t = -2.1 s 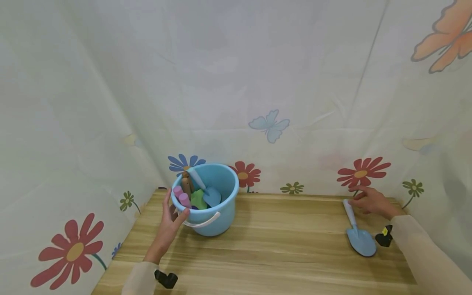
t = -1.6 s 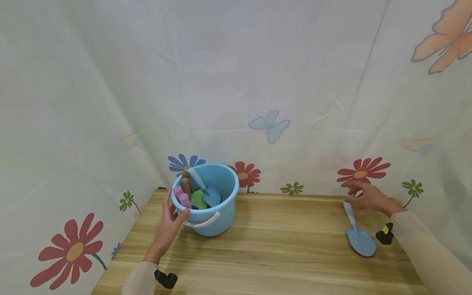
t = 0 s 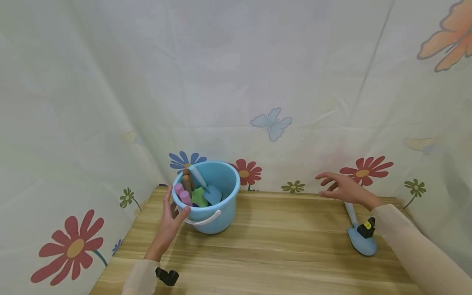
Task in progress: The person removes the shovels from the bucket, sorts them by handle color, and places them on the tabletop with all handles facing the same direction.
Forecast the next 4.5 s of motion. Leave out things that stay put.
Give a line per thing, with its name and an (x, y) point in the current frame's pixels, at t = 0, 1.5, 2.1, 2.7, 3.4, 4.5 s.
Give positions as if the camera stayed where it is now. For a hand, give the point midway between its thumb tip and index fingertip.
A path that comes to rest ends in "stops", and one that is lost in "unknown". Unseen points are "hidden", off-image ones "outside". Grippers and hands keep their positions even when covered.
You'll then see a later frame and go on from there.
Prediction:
right hand: (311, 185) (292, 179) (279, 175) (268, 168) (258, 164) (239, 156)

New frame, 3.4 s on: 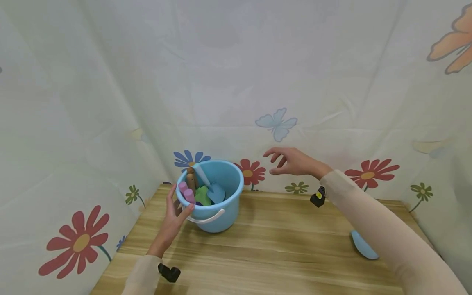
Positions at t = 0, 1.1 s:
right hand: (262, 165) (243, 156)

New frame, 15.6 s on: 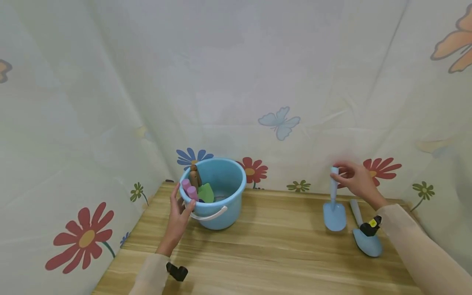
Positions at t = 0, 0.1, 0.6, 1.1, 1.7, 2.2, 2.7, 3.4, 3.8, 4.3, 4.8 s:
light blue toy shovel with pale handle: (333, 203) (336, 206) (340, 214) (341, 218) (341, 222) (341, 225) stops
right hand: (325, 171) (327, 173) (330, 181) (330, 185) (329, 188) (329, 193) (328, 194) (328, 196) stops

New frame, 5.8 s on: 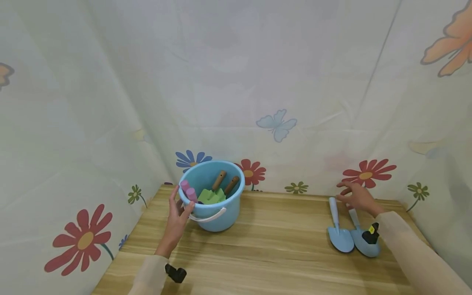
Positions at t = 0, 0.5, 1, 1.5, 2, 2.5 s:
right hand: (329, 192) (325, 188) (318, 183) (310, 175) (305, 164) (295, 156)

